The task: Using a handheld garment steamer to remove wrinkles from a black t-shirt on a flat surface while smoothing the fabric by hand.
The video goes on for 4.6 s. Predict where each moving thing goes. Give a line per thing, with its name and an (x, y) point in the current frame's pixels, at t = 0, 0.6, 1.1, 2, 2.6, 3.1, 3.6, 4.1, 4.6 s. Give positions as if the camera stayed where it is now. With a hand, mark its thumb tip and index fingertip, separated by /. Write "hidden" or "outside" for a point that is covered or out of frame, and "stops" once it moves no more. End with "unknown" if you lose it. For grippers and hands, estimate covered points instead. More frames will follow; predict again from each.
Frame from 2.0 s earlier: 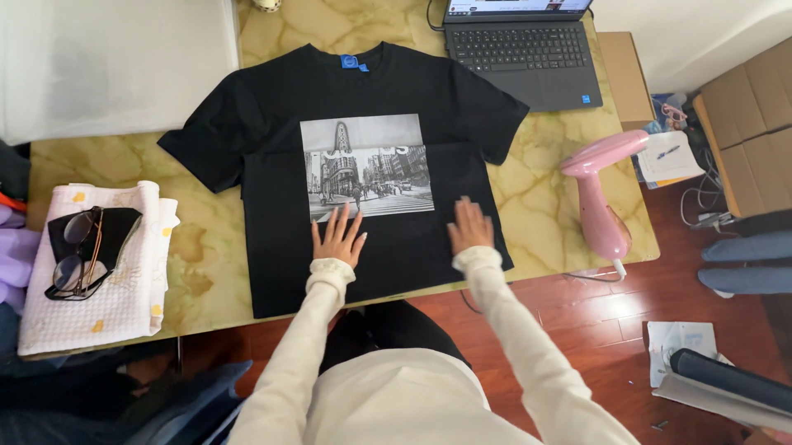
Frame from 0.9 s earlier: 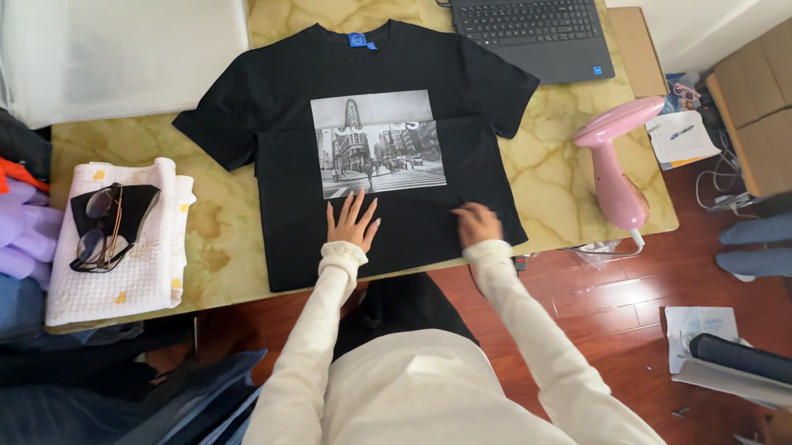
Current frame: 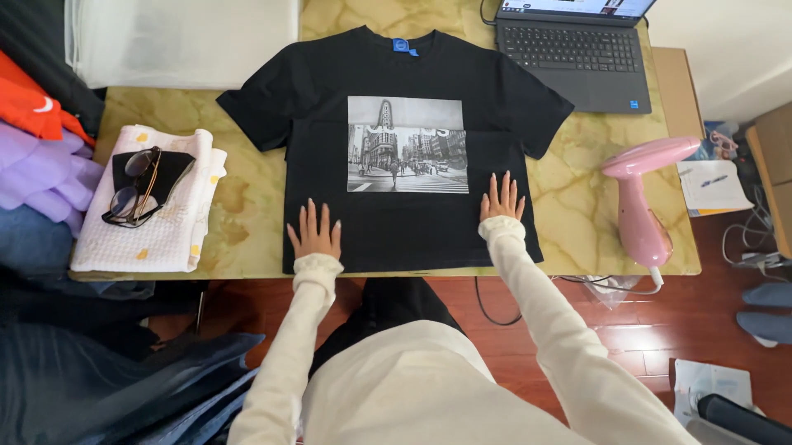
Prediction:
pink handheld garment steamer: (637, 203) (637, 203) (637, 203) (637, 203) (637, 203) (637, 203) (649, 189) (625, 182) (524, 194)
left hand: (338, 224)/(326, 205) (395, 211)/(392, 190) (396, 205)/(379, 186) (343, 187)/(322, 167) (383, 195)/(371, 173) (459, 193)/(449, 169) (491, 192)/(479, 170) (492, 190)/(480, 170) (445, 164)/(433, 150)
right hand: (485, 196)/(492, 177) (395, 202)/(403, 179) (507, 191)/(520, 175) (468, 197)/(472, 168) (515, 203)/(527, 187) (610, 222)/(645, 205) (619, 197)/(648, 184) (606, 199)/(622, 185) (503, 196)/(515, 171)

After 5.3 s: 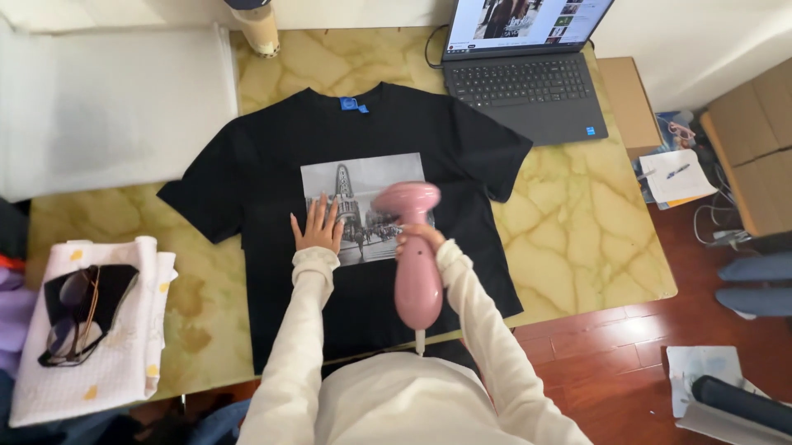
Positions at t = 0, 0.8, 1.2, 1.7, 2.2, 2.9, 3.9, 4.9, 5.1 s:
pink handheld garment steamer: (416, 253) (380, 257) (475, 240) (390, 269) (490, 273) (421, 290) (441, 290) (452, 286) (498, 274)
left hand: (341, 221)/(338, 200) (331, 219)/(332, 199) (334, 219)/(332, 199) (333, 218)/(327, 197) (330, 219)/(328, 201) (356, 244)/(352, 223) (358, 246)/(353, 222) (362, 262)/(354, 241) (360, 263)/(352, 241)
right hand: (404, 228)/(396, 226) (367, 239)/(363, 237) (481, 207)/(472, 206) (369, 256)/(363, 248) (494, 250)/(485, 241) (404, 274)/(399, 272) (428, 258)/(424, 261) (430, 258)/(426, 259) (492, 240)/(483, 242)

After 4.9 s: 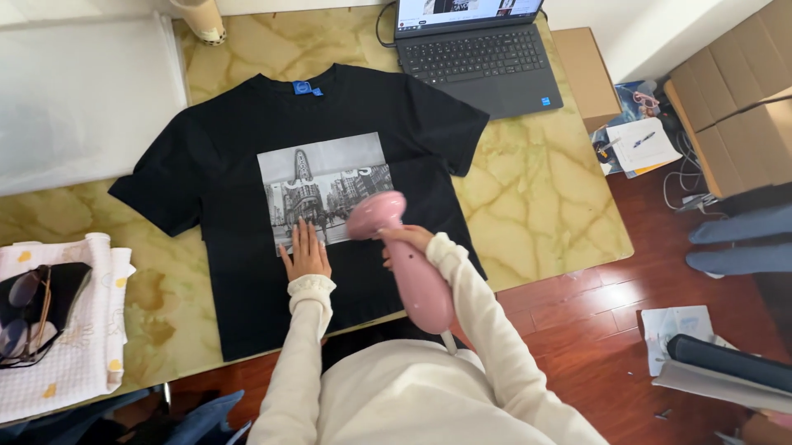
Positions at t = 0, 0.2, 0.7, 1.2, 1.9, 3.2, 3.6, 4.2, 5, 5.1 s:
pink handheld garment steamer: (406, 258) (455, 245) (419, 250) (494, 257) (411, 275) (520, 288) (417, 314) (541, 314) (541, 322) (555, 324)
right hand: (383, 232)/(382, 235) (447, 213)/(441, 216) (392, 229)/(394, 224) (473, 228)/(474, 233) (380, 251)/(379, 255) (479, 251)/(499, 252) (398, 293)/(397, 288) (505, 281)/(526, 274) (516, 297)/(522, 287) (511, 303)/(520, 294)

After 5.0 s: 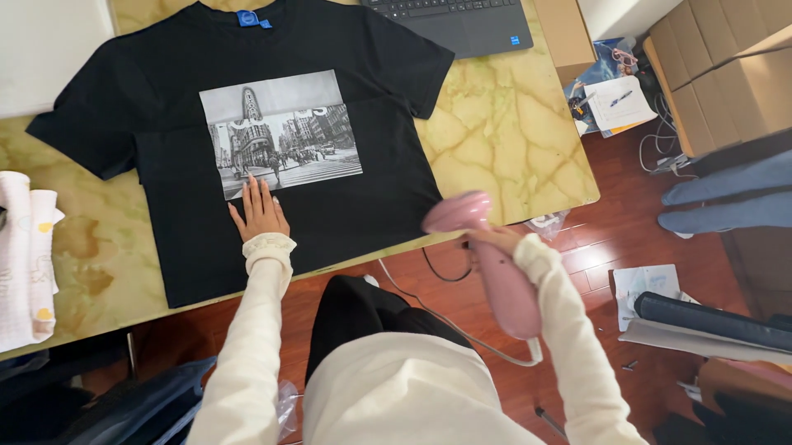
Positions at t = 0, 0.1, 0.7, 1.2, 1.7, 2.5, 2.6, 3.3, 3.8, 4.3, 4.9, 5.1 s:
pink handheld garment steamer: (494, 262) (507, 263) (384, 264) (474, 252) (381, 250) (357, 238) (352, 232) (411, 212) (409, 200) (405, 200) (422, 186) (416, 175)
left hand: (274, 200)/(264, 181) (275, 200)/(264, 181) (277, 198)/(266, 179) (275, 200)/(264, 182) (288, 203)/(272, 185) (291, 221)/(279, 200) (299, 226)/(283, 208) (295, 228)/(282, 209) (297, 229)/(283, 210) (291, 215)/(273, 196) (277, 186)/(263, 163) (278, 184)/(264, 162)
right hand: (467, 235)/(478, 230) (460, 240)/(475, 237) (354, 248)/(353, 249) (449, 220)/(476, 212) (347, 227)/(351, 225) (321, 220)/(324, 216) (314, 210)/(318, 210) (373, 186)/(388, 178) (383, 170)/(392, 173) (384, 167)/(393, 169) (431, 150)/(414, 151) (415, 139)/(412, 145)

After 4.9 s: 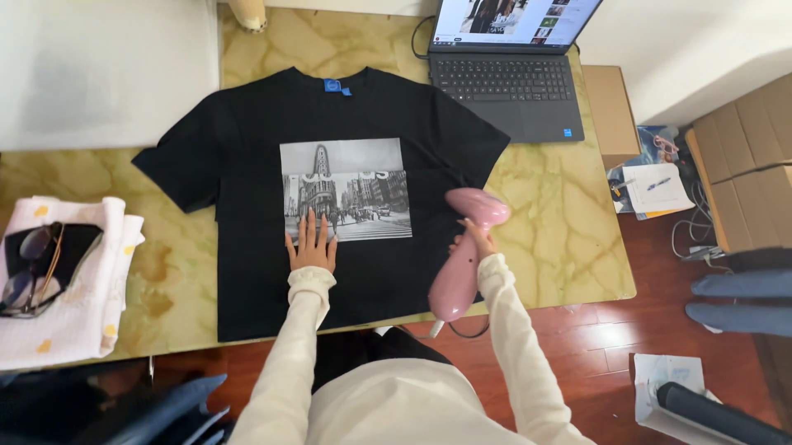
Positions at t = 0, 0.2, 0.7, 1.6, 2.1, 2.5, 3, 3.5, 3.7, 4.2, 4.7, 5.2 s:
pink handheld garment steamer: (464, 253) (463, 246) (371, 241) (419, 252) (454, 263) (439, 268) (443, 280) (449, 275) (397, 291) (486, 286) (419, 314) (514, 307)
left hand: (334, 236)/(325, 214) (335, 235)/(326, 212) (319, 210)/(309, 190) (323, 224)/(313, 202) (327, 232)/(315, 210) (328, 241)/(323, 219) (333, 247)/(326, 223) (337, 248)/(325, 222) (329, 241)/(323, 224) (328, 247)/(323, 225) (336, 265)/(326, 245) (333, 266)/(326, 245)
right hand: (479, 221)/(461, 219) (469, 215)/(463, 217) (350, 210)/(359, 209) (404, 225)/(407, 226) (449, 227)/(446, 233) (426, 234)/(429, 237) (432, 241)/(429, 248) (431, 245)/(439, 245) (369, 271)/(374, 266) (482, 244)/(479, 253) (398, 285)/(398, 284) (500, 271)/(500, 273)

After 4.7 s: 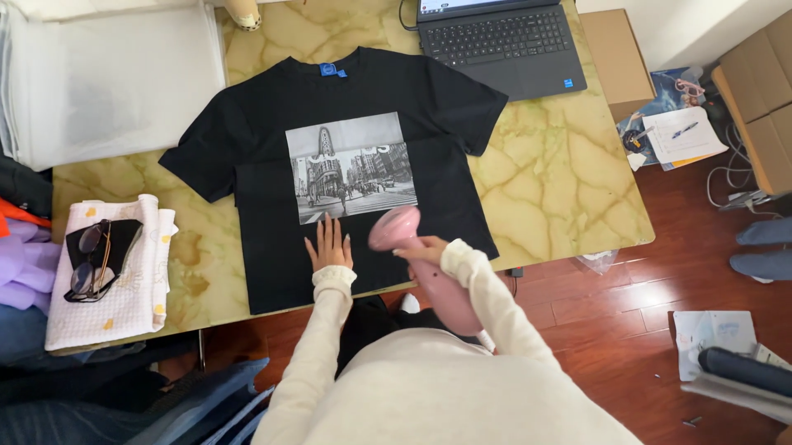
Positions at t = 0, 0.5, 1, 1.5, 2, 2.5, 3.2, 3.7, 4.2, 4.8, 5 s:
pink handheld garment steamer: (427, 271) (521, 257) (421, 278) (514, 272) (437, 301) (518, 301) (505, 298) (482, 277) (503, 264) (435, 239) (461, 233)
left hand: (348, 237)/(337, 220) (345, 238)/(336, 220) (342, 239)/(335, 222) (339, 240)/(333, 222) (343, 239)/(336, 223) (341, 238)/(336, 220) (391, 240)/(383, 220) (407, 231)/(392, 207) (412, 238)/(407, 208) (417, 222)/(382, 184) (411, 218)/(384, 185)
right hand: (403, 245)/(405, 245) (503, 223)/(505, 227) (395, 256)/(396, 254) (504, 232)/(498, 237) (414, 286)/(416, 278) (501, 272)/(506, 270) (487, 280)/(483, 275) (474, 252)/(485, 246) (492, 226)/(490, 232) (412, 208)/(423, 211) (447, 195)/(443, 208)

